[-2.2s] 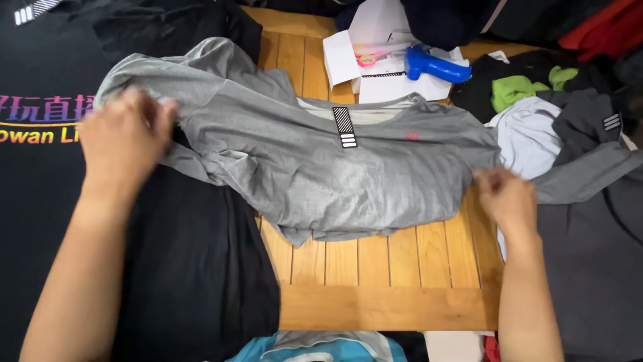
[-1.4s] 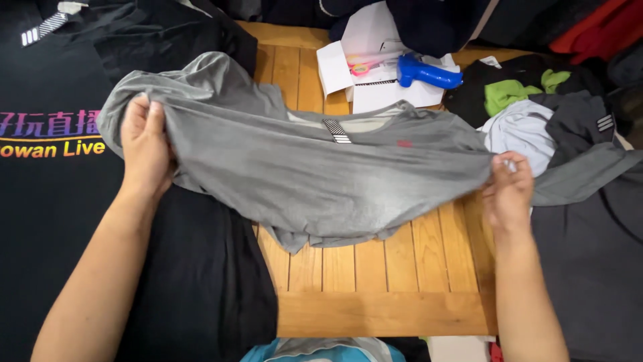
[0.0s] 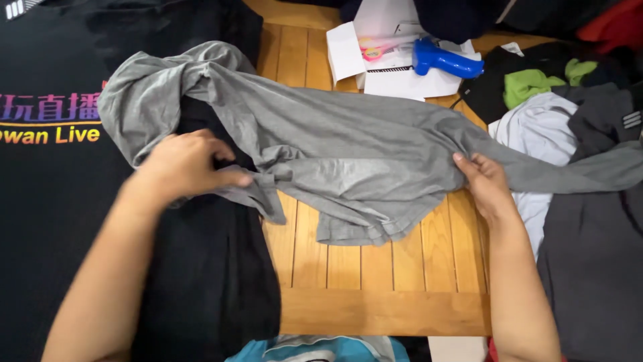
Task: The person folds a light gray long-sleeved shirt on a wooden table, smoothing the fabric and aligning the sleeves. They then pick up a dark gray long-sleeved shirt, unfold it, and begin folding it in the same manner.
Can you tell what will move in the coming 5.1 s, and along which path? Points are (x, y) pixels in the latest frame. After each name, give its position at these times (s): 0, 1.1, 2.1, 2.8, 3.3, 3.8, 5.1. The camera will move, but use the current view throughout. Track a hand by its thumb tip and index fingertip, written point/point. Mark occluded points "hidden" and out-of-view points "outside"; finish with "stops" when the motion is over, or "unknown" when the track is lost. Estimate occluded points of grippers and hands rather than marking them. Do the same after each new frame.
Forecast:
light gray long-sleeved shirt: (332, 156) (334, 170) (320, 273) (332, 183) (331, 187) (347, 210) (59, 120)
left hand: (249, 184)/(230, 161) (238, 169)/(220, 146) (13, 349)/(8, 311) (230, 111)/(207, 63) (257, 137)/(225, 111) (284, 162)/(260, 145) outside
right hand: (456, 155)/(460, 156) (451, 188)/(451, 173) (635, 347)/(610, 328) (451, 158)/(476, 143) (437, 165)/(470, 153) (453, 202)/(472, 195) (213, 72)/(221, 27)

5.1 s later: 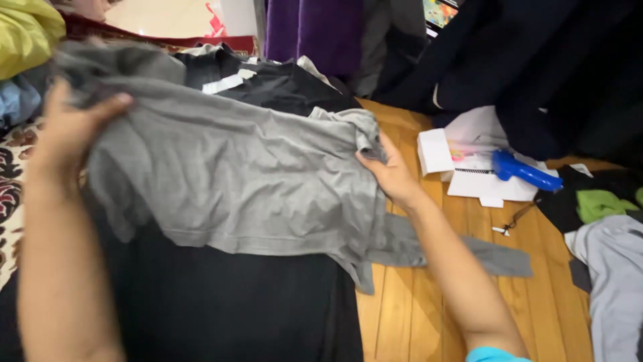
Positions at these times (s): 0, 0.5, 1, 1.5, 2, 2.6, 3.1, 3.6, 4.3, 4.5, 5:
light gray long-sleeved shirt: (246, 171) (260, 182) (240, 119) (265, 128) (265, 123) (256, 114) (251, 117) (246, 116) (222, 109) (231, 111) (234, 110)
left hand: (130, 94)/(101, 70) (182, 120)/(166, 123) (117, 23)/outside (221, 75)/(217, 75) (182, 33)/(183, 34) (190, 89)/(191, 83) (161, 141)/(138, 145) (149, 159)/(149, 157) (113, 127)/(118, 143) (138, 117)/(134, 142) (123, 120)/(133, 128)
right hand: (357, 154)/(365, 123) (328, 146)/(339, 136) (354, 71)/(366, 59) (347, 78)/(352, 77) (337, 76)/(342, 80) (285, 128)/(289, 108) (261, 203)/(279, 184) (187, 179)/(182, 163) (249, 163)/(248, 151) (281, 164)/(276, 150) (324, 187)/(317, 159)

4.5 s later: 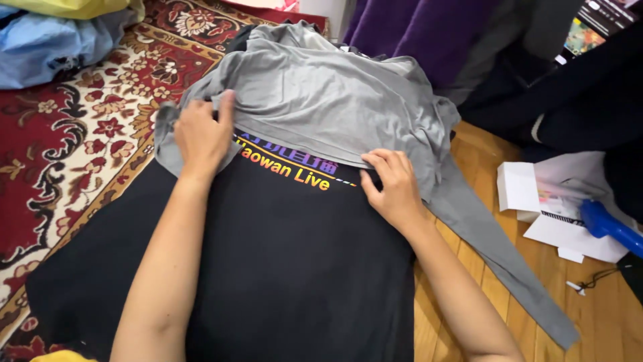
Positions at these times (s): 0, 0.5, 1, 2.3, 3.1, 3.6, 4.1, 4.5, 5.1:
light gray long-sleeved shirt: (327, 109) (326, 106) (325, 103) (295, 175) (275, 217) (300, 219) (311, 190) (314, 193) (284, 200)
left hand: (230, 95)/(216, 117) (207, 92)/(213, 100) (183, 72)/(194, 73) (83, 162)/(85, 161) (36, 296)/(12, 282) (313, 141)/(304, 115) (320, 67)/(297, 59) (315, 44)/(312, 51) (206, 94)/(191, 89)
right hand: (363, 172)/(363, 158) (405, 207)/(403, 176) (376, 177)/(389, 158) (336, 311)/(319, 297) outside (373, 196)/(368, 187) (388, 91)/(409, 87) (406, 69)/(411, 67) (298, 81)/(296, 66)

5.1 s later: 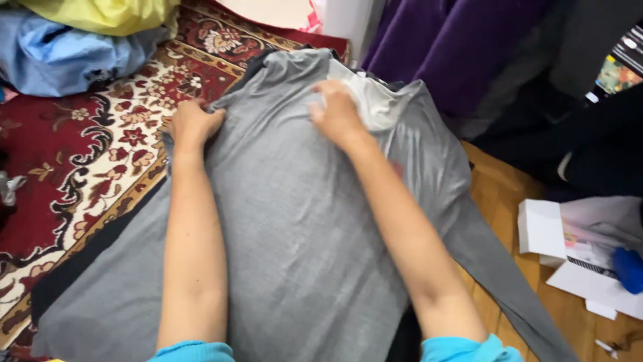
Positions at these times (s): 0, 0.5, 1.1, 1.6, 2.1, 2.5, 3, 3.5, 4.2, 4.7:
light gray long-sleeved shirt: (291, 221) (270, 222) (281, 224) (277, 224) (281, 224) (283, 210) (290, 208) (305, 219) (300, 213) (302, 218)
left hand: (222, 113)/(209, 107) (152, 87)/(148, 67) (266, 122)/(260, 92) (208, 49)/(207, 42) (259, 88)/(252, 86) (247, 60)/(245, 44) (259, 91)/(270, 52) (295, 107)/(273, 88) (248, 103)/(256, 105) (286, 86)/(277, 89)
right hand: (313, 104)/(311, 90) (270, 114)/(267, 106) (298, 91)/(300, 89) (317, 86)/(314, 78) (290, 118)/(301, 102) (291, 98)/(294, 93) (412, 114)/(416, 88) (460, 225)/(466, 213) (496, 226)/(490, 217) (450, 250)/(449, 254)

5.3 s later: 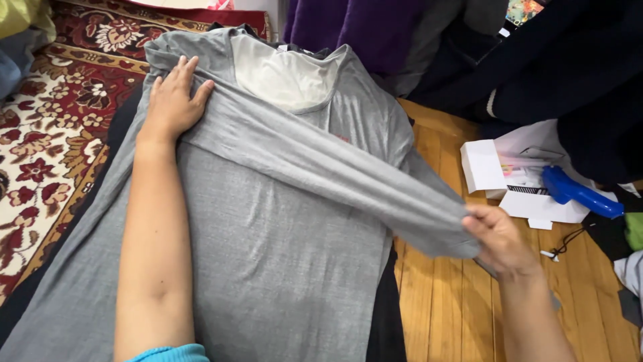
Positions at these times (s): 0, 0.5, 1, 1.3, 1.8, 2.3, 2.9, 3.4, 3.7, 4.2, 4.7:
light gray long-sleeved shirt: (251, 211) (249, 220) (249, 237) (248, 228) (254, 247) (241, 229) (245, 228) (262, 213) (281, 215) (276, 225) (269, 259)
left hand: (210, 83)/(196, 58) (185, 71)/(177, 55) (190, 83)/(188, 88) (261, 128)/(248, 127) (291, 189)/(295, 157) (403, 204)/(410, 183) (420, 212)/(438, 199) (537, 273)/(553, 279) outside outside (567, 172)/(568, 153)
right hand: (465, 222)/(450, 213) (329, 202)/(340, 196) (257, 168)/(256, 145) (251, 167)/(252, 144) (327, 194)/(328, 174) (478, 250)/(475, 239) (606, 304)/(615, 295) outside outside (642, 309)/(641, 296) (487, 215)/(492, 215)

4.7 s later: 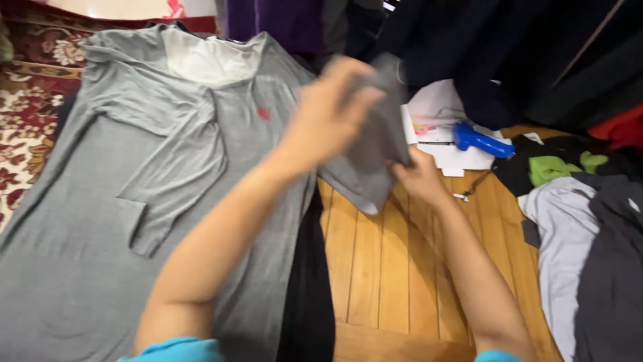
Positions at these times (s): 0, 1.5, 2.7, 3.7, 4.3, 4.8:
light gray long-sleeved shirt: (176, 196) (173, 205) (192, 187) (200, 177) (185, 185) (185, 185)
left hand: (375, 93)/(374, 78) (117, 110)/(133, 100) (199, 58)/(191, 33) (204, 44)/(187, 22) (198, 36)/(182, 25) (172, 127)/(158, 103)
right hand: (392, 164)/(396, 164) (200, 106)/(199, 96) (251, 67)/(260, 38) (255, 55)/(267, 35) (243, 67)/(263, 51) (243, 72)/(259, 55)

